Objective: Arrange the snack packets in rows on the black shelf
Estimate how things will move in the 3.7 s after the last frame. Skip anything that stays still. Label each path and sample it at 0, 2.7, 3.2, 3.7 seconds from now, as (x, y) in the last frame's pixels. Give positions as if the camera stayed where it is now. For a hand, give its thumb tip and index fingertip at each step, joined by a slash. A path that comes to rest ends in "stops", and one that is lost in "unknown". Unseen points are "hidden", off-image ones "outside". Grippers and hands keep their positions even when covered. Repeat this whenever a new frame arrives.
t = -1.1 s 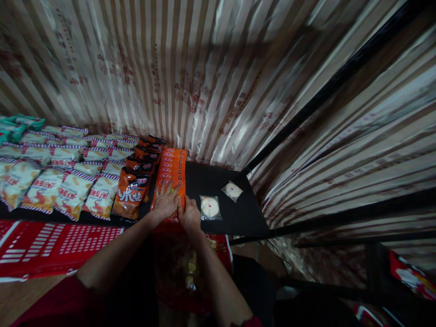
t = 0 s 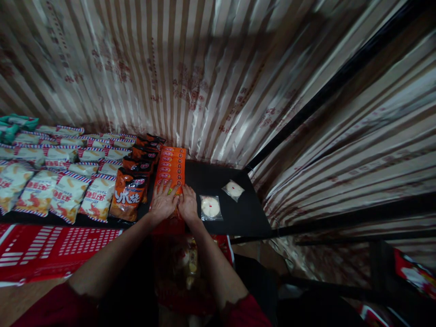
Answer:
overlapping flat orange snack packets: (170, 183) (169, 192) stops
left hand: (177, 197)/(178, 186) (193, 289)/(205, 277) unknown

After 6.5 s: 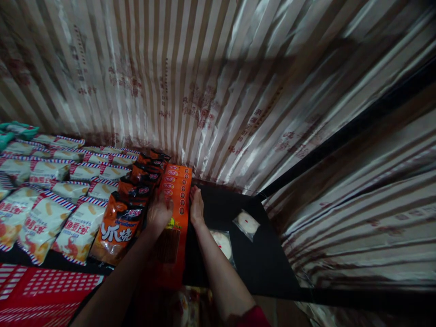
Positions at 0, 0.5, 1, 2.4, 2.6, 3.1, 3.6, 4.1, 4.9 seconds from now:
left hand: (169, 200)/(164, 191) (169, 196)/(166, 188) (169, 193)/(169, 188) (181, 208)/(176, 194) (181, 210)/(177, 196) (181, 212)/(178, 198) (180, 212)/(177, 198) (181, 213)/(177, 198) (175, 212)/(168, 198)

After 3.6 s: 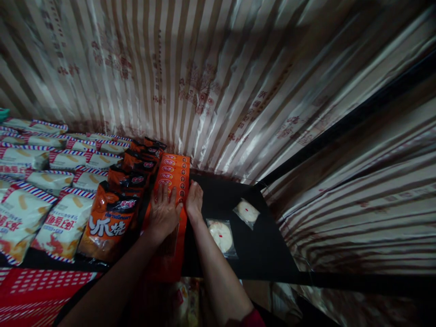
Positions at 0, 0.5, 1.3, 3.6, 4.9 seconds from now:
left hand: (179, 203)/(174, 188) (179, 203)/(175, 188) (173, 203)/(165, 188) (178, 217)/(179, 203) (175, 223)/(173, 206)
right hand: (196, 183)/(190, 182) (197, 188)/(187, 188) (198, 199)/(191, 193) (198, 202)/(193, 194) (170, 190)/(171, 182)

